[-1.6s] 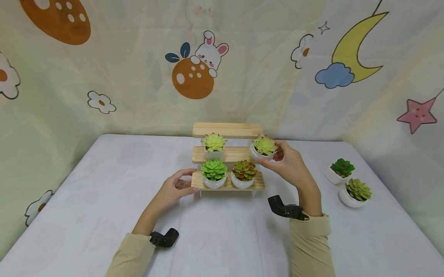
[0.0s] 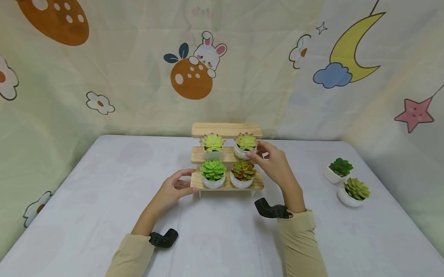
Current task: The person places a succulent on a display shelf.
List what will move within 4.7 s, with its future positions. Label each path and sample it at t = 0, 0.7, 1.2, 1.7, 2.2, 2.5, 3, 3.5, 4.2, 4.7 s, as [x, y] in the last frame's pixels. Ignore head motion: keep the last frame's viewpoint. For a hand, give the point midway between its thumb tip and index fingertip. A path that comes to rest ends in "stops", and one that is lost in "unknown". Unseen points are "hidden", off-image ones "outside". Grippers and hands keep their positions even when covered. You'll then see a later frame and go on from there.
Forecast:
right hand: [253, 148] [250, 148] [249, 148] [257, 147] [289, 156] [311, 165] [349, 170] [365, 182] [361, 194] [361, 194]

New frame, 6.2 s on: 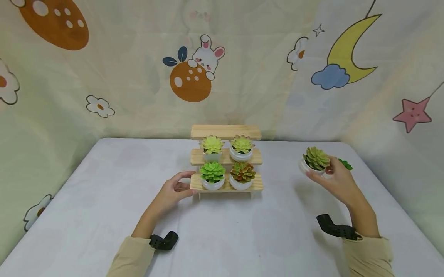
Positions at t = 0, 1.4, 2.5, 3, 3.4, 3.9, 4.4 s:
olive green succulent in round white pot: [315, 162] [247, 119] [221, 122] [218, 122] [215, 121] stops
right hand: [319, 165] [250, 123] [225, 126] [222, 121] [219, 123] [215, 123] [215, 122]

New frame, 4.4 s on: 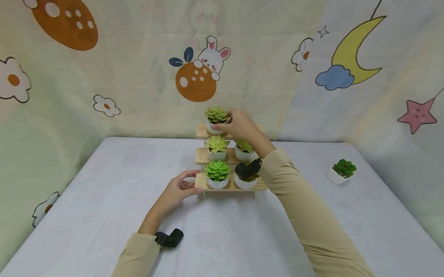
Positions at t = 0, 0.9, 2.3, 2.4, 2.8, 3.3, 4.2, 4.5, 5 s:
right hand: [220, 122] [223, 123] [284, 148] [290, 149] [315, 152] [342, 154] [353, 171] stops

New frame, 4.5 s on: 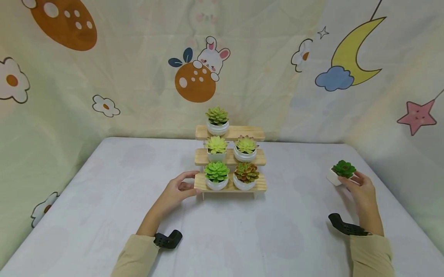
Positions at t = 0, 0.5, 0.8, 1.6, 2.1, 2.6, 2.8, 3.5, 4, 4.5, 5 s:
dark green succulent in square white pot: [341, 173] [341, 173] [341, 173] [341, 165] [329, 154] [319, 146] [312, 143] [281, 127] [266, 125] [261, 122] [252, 120]
right hand: [351, 175] [350, 174] [351, 174] [348, 166] [338, 157] [327, 148] [321, 146] [290, 129] [273, 123] [269, 119] [259, 117]

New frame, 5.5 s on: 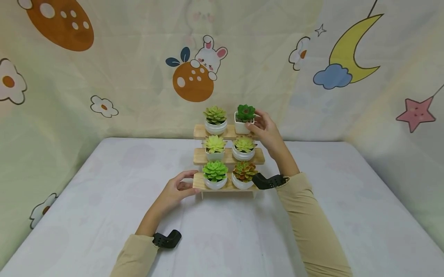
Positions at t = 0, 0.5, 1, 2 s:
right hand: [252, 116] [250, 116] [253, 116] [268, 166]

